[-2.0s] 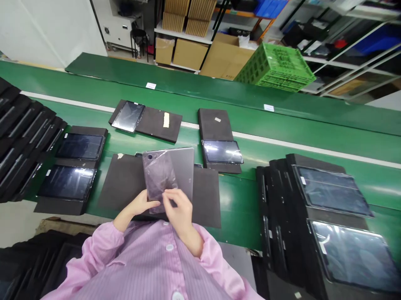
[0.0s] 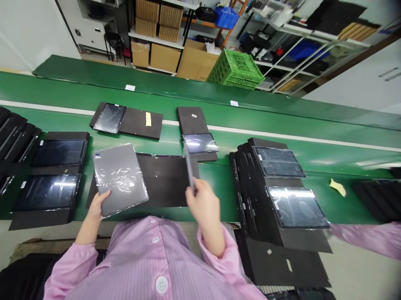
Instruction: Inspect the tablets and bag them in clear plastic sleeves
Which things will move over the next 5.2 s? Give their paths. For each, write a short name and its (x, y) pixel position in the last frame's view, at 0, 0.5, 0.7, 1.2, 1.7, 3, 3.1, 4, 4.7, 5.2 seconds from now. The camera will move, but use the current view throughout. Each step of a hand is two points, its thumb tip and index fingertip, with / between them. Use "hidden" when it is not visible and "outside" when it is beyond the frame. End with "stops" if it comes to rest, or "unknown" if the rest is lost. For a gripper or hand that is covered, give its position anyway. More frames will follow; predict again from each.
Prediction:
grey tablet with clear film: (189, 169) (171, 180) stops
left hand: (112, 191)/(111, 188) (113, 191)/(113, 187) (124, 187)/(113, 177) (175, 213)/(176, 213) (164, 178)/(164, 179) (137, 163)/(139, 163) (132, 162)/(133, 163) (115, 192)/(114, 180) unknown
right hand: (189, 190)/(188, 182) (159, 178)/(158, 175) (156, 157)/(152, 154) (151, 158)/(145, 156) (152, 158)/(154, 159) (114, 214)/(118, 216) (111, 220)/(116, 221) (144, 172)/(147, 170) (86, 231)/(92, 233) (137, 182)/(138, 175)

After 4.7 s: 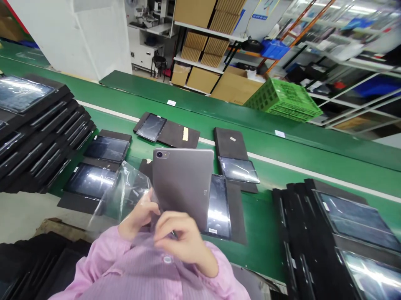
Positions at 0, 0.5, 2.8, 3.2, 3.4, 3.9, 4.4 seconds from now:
grey tablet with clear film: (216, 207) (216, 207) outside outside stops
grey tablet with clear film: (171, 192) (174, 195) (376, 226) stops
black foam tray: (191, 204) (191, 204) (366, 260) (369, 260) (376, 259) (397, 257) (397, 257)
right hand: (156, 239)/(157, 242) (190, 198)/(185, 190) outside outside outside (199, 180)/(198, 173) (182, 173)/(182, 167)

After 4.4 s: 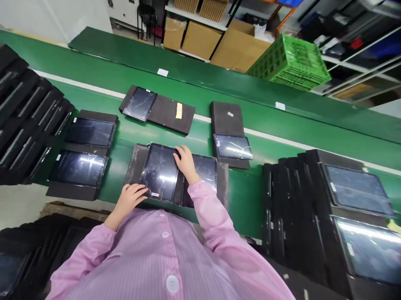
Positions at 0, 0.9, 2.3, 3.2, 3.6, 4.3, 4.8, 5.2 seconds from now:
black foam tray: (85, 150) (89, 147) (115, 147) (185, 182) (185, 179) stops
grey tablet with clear film: (91, 133) (91, 133) (103, 128) (160, 175) (162, 171) stops
grey tablet with clear film: (78, 168) (78, 168) (122, 163) (210, 188) (209, 184) stops
left hand: (146, 195)/(148, 190) (92, 188)/(92, 188) (86, 140)/(86, 139) (154, 203)/(157, 206) (146, 206)/(146, 207) (143, 202)/(132, 180) (137, 202)/(137, 204) (134, 203)/(130, 205)
right hand: (175, 154)/(176, 148) (129, 163)/(129, 158) (151, 157)/(153, 163) (220, 161)/(225, 167) (221, 152)/(221, 153) (174, 155)/(172, 157) (195, 226)/(199, 230) (181, 211)/(184, 213)

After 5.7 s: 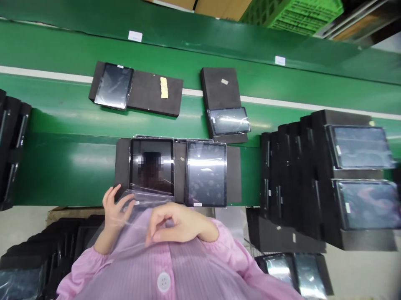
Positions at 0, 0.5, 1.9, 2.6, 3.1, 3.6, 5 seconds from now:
grey tablet with clear film: (152, 168) (152, 168) (152, 168) (150, 172) (145, 177) (154, 170) (172, 226)
grey tablet with clear film: (206, 173) (206, 173) (206, 173) (207, 175) (186, 183) (157, 173) (181, 220)
right hand: (152, 243)/(155, 238) (142, 166)/(141, 161) (192, 169)/(188, 163) (211, 176)/(222, 176) (205, 182)/(202, 177) (172, 171)/(187, 179) (186, 218)/(181, 206)

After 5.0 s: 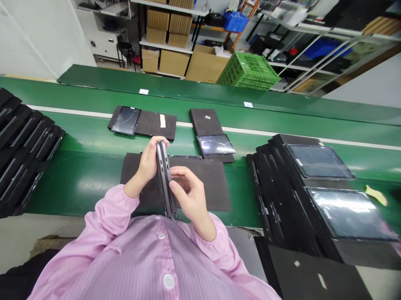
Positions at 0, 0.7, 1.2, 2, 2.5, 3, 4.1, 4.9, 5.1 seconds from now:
grey tablet with clear film: (161, 179) (168, 183) (170, 183) (178, 194) (158, 185) (155, 173) (155, 180) (152, 173) (163, 172)
grey tablet with clear film: (167, 179) (171, 184) (172, 182) (181, 193) (165, 181) (161, 172) (162, 180) (160, 171) (173, 170)
left hand: (152, 142)/(167, 145) (163, 144)/(177, 153) (166, 143)/(179, 151) (166, 160)/(177, 156) (145, 141)/(154, 144) (153, 129)/(164, 132) (152, 138)/(165, 138) unknown
right hand: (170, 181)/(168, 175) (177, 186)/(174, 181) (178, 185)/(175, 178) (163, 198)/(173, 162) (163, 220)/(164, 181) (160, 203)/(162, 177) (158, 189)/(161, 169) (151, 198)/(157, 170) (152, 198)/(163, 174)

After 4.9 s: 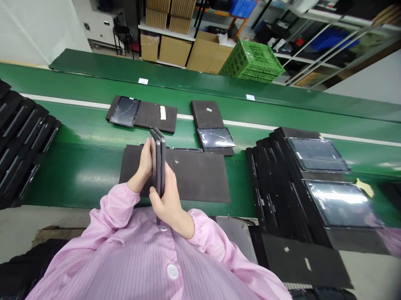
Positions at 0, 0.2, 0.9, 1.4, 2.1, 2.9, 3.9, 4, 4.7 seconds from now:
grey tablet with clear film: (157, 163) (169, 163) (166, 177) (165, 176) (163, 173) (165, 172) (160, 163) stops
grey tablet with clear film: (163, 163) (176, 162) (171, 177) (170, 176) (169, 173) (170, 172) (166, 163) stops
right hand: (153, 190)/(160, 161) (155, 190)/(166, 166) (171, 187)/(171, 168) (174, 181)/(169, 167) (174, 176)/(168, 165) (176, 174)/(169, 164) (158, 206)/(157, 168) (156, 204)/(159, 166) (164, 188)/(159, 167)

